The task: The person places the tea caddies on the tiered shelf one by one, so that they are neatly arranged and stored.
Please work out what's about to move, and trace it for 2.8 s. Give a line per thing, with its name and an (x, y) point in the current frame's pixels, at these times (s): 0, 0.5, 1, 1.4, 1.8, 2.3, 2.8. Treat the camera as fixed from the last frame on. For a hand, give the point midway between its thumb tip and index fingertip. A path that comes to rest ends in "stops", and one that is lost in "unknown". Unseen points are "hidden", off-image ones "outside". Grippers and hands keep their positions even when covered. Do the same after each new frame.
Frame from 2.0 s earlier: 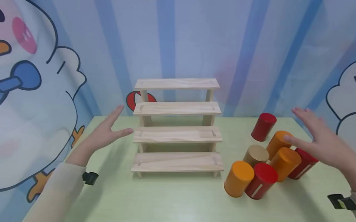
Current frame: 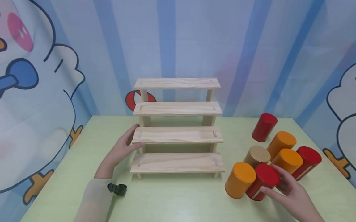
red tea caddy: (263, 182) (263, 182) (273, 177) (284, 155) (269, 131) (231, 104) (196, 92)
right hand: (259, 168) (258, 169) (270, 163) (279, 142) (266, 119) (230, 93) (194, 82)

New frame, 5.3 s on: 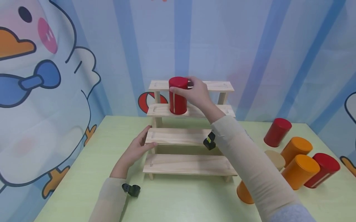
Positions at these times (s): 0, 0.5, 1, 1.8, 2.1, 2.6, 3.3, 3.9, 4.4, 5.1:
orange tea caddy: (244, 192) (244, 192) (244, 192) (244, 192) (244, 192) (244, 192) (257, 185) (257, 186) (259, 182) (259, 148)
right hand: (178, 85) (190, 79) (225, 78) (265, 118) (262, 140) (255, 158) (249, 168) (247, 171) (251, 165) (249, 134)

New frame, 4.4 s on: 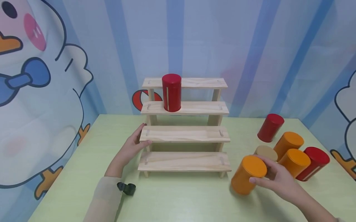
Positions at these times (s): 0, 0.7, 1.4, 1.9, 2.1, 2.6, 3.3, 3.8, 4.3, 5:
orange tea caddy: (249, 175) (246, 140) (223, 109) (210, 96) (207, 92) (202, 89) (200, 91) stops
right hand: (245, 160) (242, 130) (221, 100) (207, 88) (203, 83) (198, 80) (197, 83) (196, 83) (195, 83) (201, 78)

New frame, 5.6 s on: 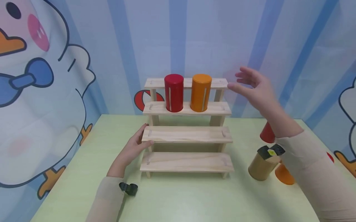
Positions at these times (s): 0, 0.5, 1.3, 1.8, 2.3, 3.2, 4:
right hand: (229, 79) (257, 98) (265, 130) (262, 139) (264, 140) (260, 145) (259, 150)

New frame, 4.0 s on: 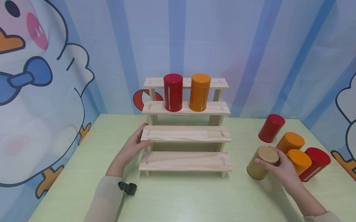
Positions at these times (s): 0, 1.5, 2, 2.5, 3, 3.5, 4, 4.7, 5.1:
gold tea caddy: (263, 163) (263, 141) (253, 132) (235, 125) (223, 122) (203, 119) (186, 120) (175, 118) (168, 120)
right hand: (257, 149) (257, 129) (247, 121) (231, 114) (218, 113) (199, 110) (182, 110) (171, 107) (165, 109)

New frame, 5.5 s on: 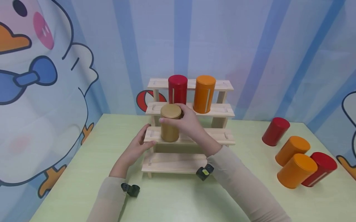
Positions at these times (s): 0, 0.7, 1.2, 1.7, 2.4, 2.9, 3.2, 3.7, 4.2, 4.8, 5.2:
right hand: (167, 112) (165, 112) (166, 112) (171, 108) (211, 108) (262, 108) (282, 116) (300, 137) (306, 149) (303, 154) (298, 154)

